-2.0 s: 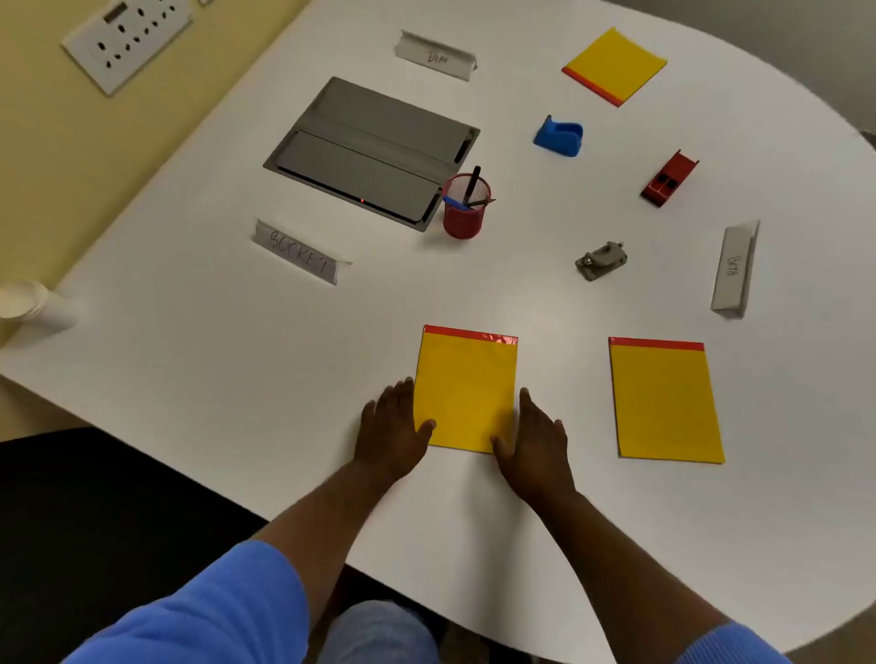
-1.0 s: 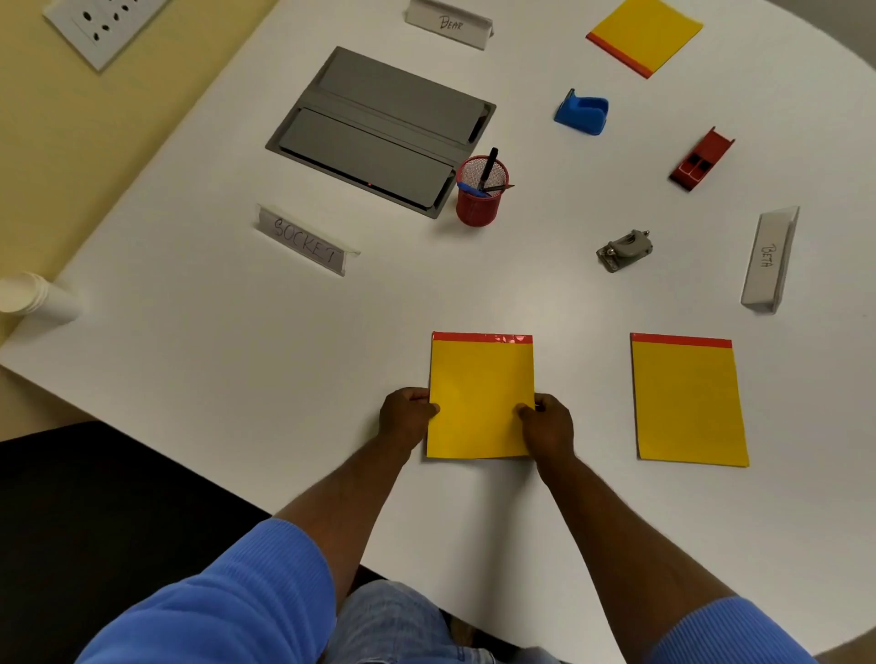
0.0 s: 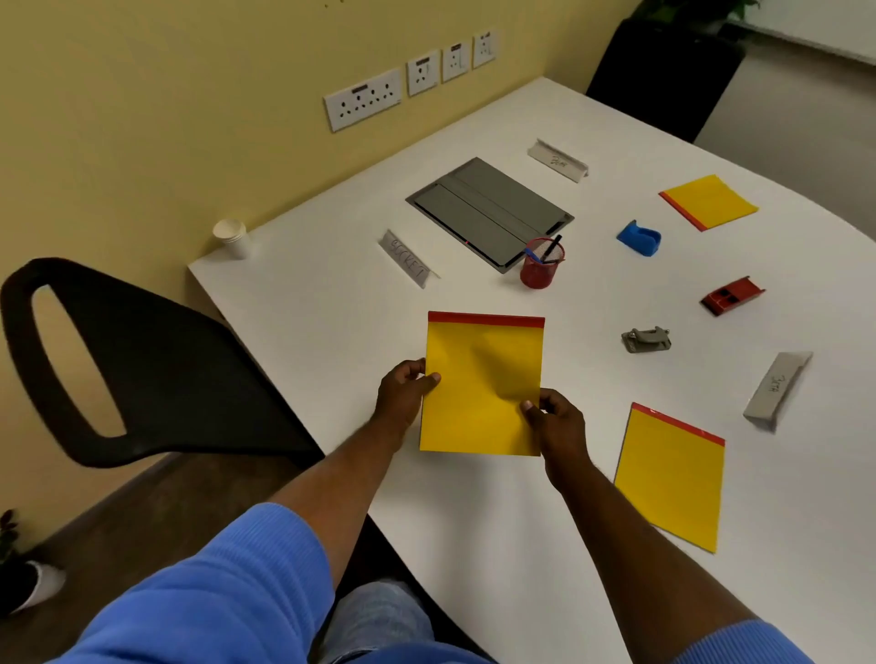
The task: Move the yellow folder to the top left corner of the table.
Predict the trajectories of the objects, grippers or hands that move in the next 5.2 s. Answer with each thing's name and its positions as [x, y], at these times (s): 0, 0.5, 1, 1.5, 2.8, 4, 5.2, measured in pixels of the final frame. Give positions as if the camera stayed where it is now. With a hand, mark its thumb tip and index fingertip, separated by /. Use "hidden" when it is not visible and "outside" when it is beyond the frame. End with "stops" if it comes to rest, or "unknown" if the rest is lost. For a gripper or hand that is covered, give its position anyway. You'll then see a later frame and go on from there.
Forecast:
yellow folder with red strip: [482, 385] [466, 346] [405, 300] [392, 244] [335, 215] stops
left hand: [436, 378]/[431, 370] [413, 346]/[409, 339] [355, 289]/[353, 282] [312, 244]/[306, 232] [335, 255]/[312, 244] [385, 305]/[360, 272] [612, 470]/[598, 417]
right hand: [525, 403]/[523, 394] [502, 360]/[503, 351] [441, 301]/[439, 296] [410, 245]/[410, 245] [342, 224]/[351, 221] [398, 295]/[425, 274] [662, 507]/[703, 488]

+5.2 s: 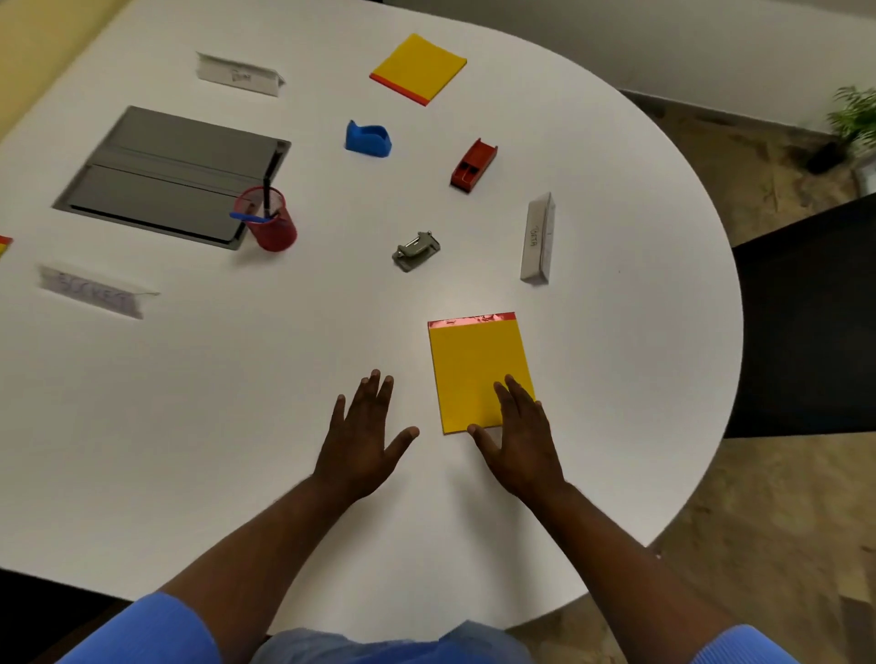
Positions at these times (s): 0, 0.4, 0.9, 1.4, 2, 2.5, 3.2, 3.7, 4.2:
yellow folder with red strip: [480, 371] [480, 371] [478, 373] [465, 397] [379, 402] [265, 390] [74, 335] outside outside
left hand: [411, 426]/[383, 375] [454, 407]/[422, 365] [444, 377]/[419, 364] [429, 403]/[425, 397] [325, 420]/[326, 409] [195, 407]/[191, 396] outside outside outside
right hand: [473, 426]/[501, 383] [501, 398]/[527, 367] [510, 380]/[532, 355] [503, 406]/[515, 378] [426, 401]/[429, 383] [305, 380]/[302, 375] [113, 333]/[104, 328] [28, 298]/[17, 292] outside

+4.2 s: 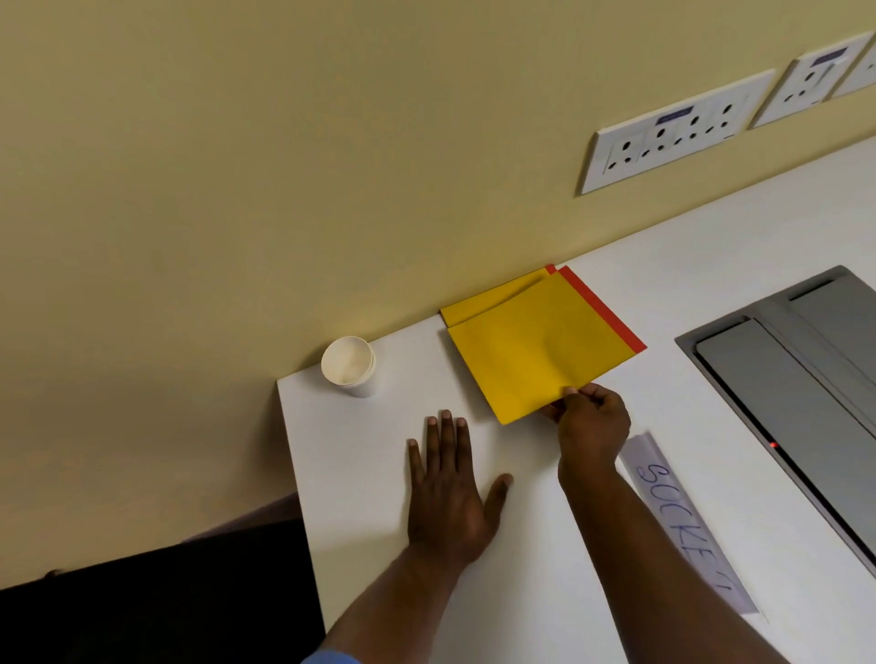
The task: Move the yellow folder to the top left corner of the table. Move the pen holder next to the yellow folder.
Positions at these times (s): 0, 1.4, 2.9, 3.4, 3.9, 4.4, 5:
yellow folder with red strip: [543, 344] [522, 330] stops
left hand: [504, 474]/[457, 421] [508, 482]/[454, 422] outside outside outside outside outside
right hand: [573, 395]/[576, 391] [552, 481]/[573, 448] outside outside outside outside outside

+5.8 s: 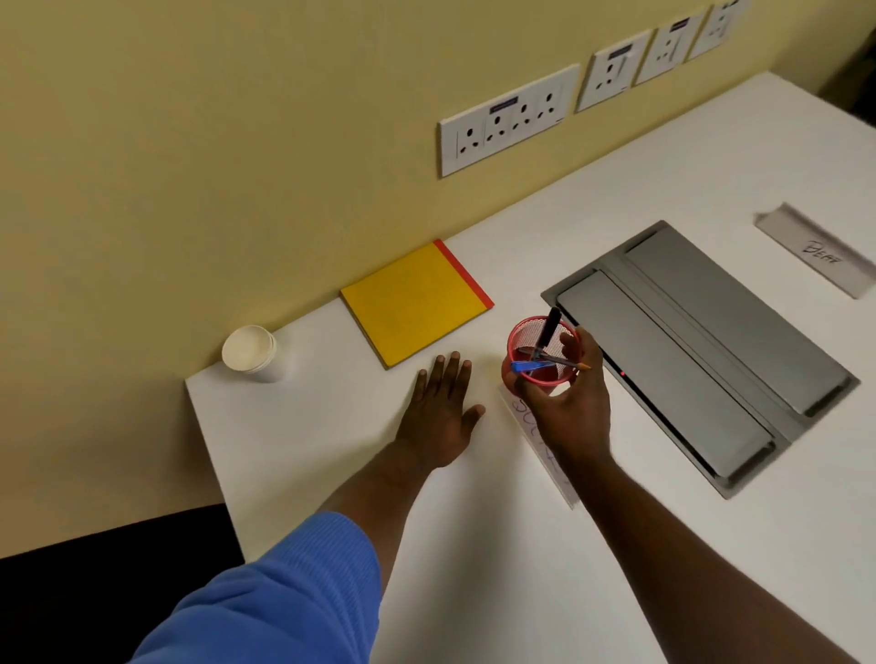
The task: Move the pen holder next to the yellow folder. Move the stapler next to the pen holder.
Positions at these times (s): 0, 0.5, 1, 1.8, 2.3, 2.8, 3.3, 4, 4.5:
red mesh pen holder with pens: [542, 356] [519, 278] [493, 245] [467, 229] stops
left hand: [482, 407]/[463, 359] [478, 399]/[459, 358] [479, 399]/[460, 356] [479, 399]/[459, 356] [478, 401]/[458, 360] [506, 516]/[458, 454] outside outside outside
right hand: [508, 376]/[574, 328] [491, 288]/[542, 252] [470, 251]/[515, 223] [453, 247]/[510, 215] [498, 308]/[551, 265] [597, 539]/[661, 468] outside outside outside

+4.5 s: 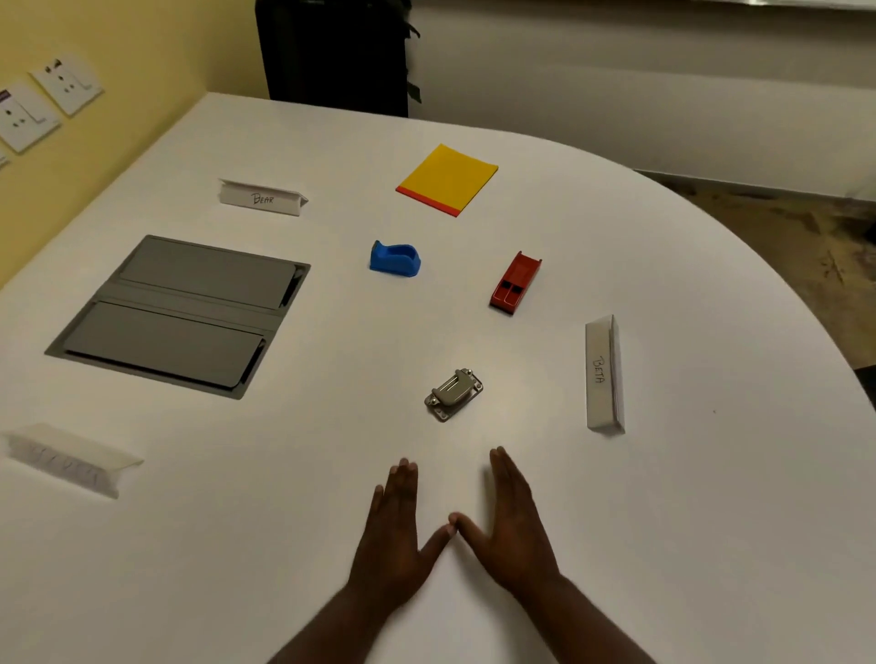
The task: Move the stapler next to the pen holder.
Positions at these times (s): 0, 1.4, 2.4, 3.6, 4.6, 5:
small grey metal stapler: [453, 394] [425, 517] [205, 582] [8, 386] outside outside
left hand: [451, 520]/[408, 460] [429, 556]/[409, 518] [194, 613]/[179, 565] outside stops
right hand: [454, 509]/[497, 445] [443, 517]/[432, 492] [211, 605]/[191, 560] [16, 399]/outside [6, 356]/outside outside

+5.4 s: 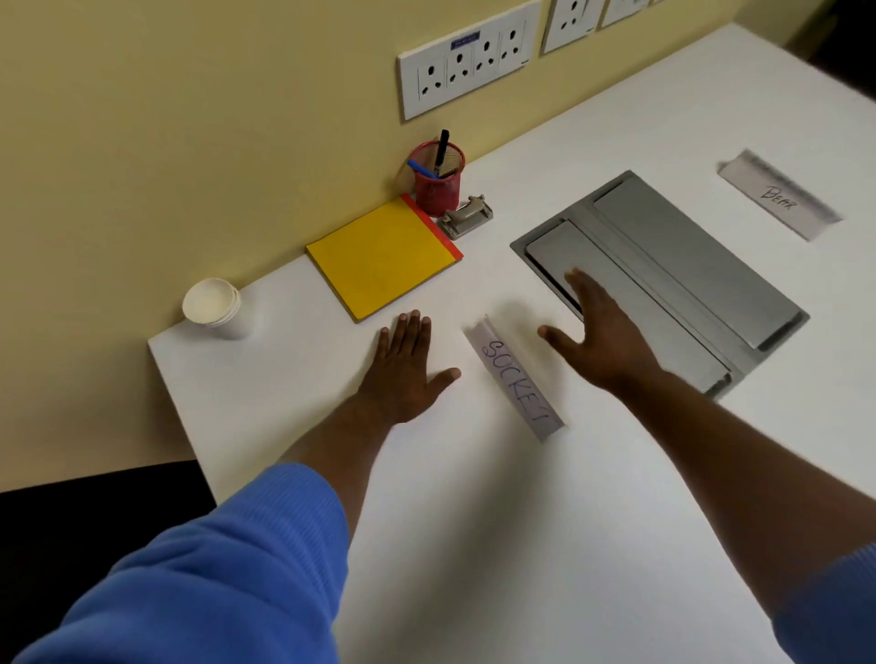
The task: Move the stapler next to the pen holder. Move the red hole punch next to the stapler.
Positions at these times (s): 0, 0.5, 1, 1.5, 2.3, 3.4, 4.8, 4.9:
red hole punch: outside outside outside outside outside outside outside [743, 622]
left hand: [451, 371]/[419, 321] [564, 497]/[524, 408] outside outside outside outside outside outside/[788, 614]
right hand: [543, 333]/[575, 279] [687, 525]/[721, 445] outside outside outside outside outside outside/[825, 655]

